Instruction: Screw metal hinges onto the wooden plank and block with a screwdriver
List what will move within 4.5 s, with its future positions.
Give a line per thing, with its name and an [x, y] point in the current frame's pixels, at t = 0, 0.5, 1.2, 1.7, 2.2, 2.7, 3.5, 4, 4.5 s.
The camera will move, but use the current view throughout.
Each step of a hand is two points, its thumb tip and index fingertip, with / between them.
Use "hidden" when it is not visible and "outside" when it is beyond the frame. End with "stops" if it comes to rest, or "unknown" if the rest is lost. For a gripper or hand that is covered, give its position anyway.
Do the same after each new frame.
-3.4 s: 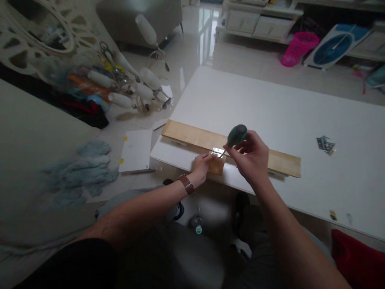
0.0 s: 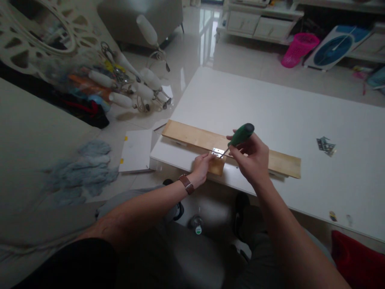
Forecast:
green-handled screwdriver: [239, 138] [242, 138] [241, 138] [239, 138] [241, 139] [241, 137] [241, 139] [244, 144] [242, 142]

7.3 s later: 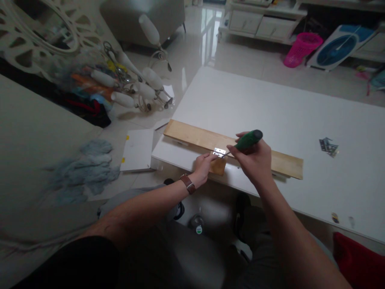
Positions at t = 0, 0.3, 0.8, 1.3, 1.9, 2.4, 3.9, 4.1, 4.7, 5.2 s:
green-handled screwdriver: [244, 143] [237, 138] [241, 139] [241, 137] [239, 137] [243, 141] [247, 140] [259, 137] [260, 147] [249, 151]
left hand: [218, 155]/[218, 157] [217, 155]/[218, 157] [217, 155]/[218, 156] [217, 155]/[218, 156] [217, 155]/[218, 156] [217, 155]/[218, 157] [217, 155]/[218, 158] [215, 154]/[216, 158] [216, 156]/[216, 157] [213, 155]/[206, 153]
right hand: [229, 147]/[235, 138] [229, 149]/[232, 139] [230, 148]/[233, 137] [230, 148]/[233, 138] [230, 148]/[233, 138] [230, 146]/[234, 139] [232, 145]/[240, 140] [241, 141]/[249, 138] [247, 150]/[253, 151] [241, 156]/[245, 156]

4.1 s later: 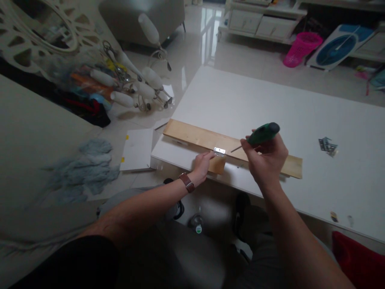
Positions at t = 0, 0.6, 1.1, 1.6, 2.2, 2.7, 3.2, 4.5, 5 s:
green-handled screwdriver: [259, 136] [260, 146] [248, 151] [247, 150] [263, 145] [268, 144] [266, 145] [275, 145] [269, 145]
small dark screw: [238, 166] [238, 166] [238, 166] [237, 167] [233, 169] [229, 170] [227, 170] hidden [211, 152]
left hand: [215, 154]/[216, 158] [216, 156]/[216, 156] [212, 155]/[206, 152] [211, 154]/[205, 148] [225, 169]/[231, 163] [231, 172]/[235, 165] [233, 171]/[236, 168] [217, 158]/[214, 154] [209, 154]/[212, 155]
right hand: [241, 140]/[249, 137] [247, 149]/[253, 150] [241, 155]/[245, 155] [240, 156]/[244, 155] [250, 150]/[255, 148] [251, 147]/[257, 145] [250, 148]/[255, 145] [253, 146]/[263, 139] [249, 144]/[261, 137]

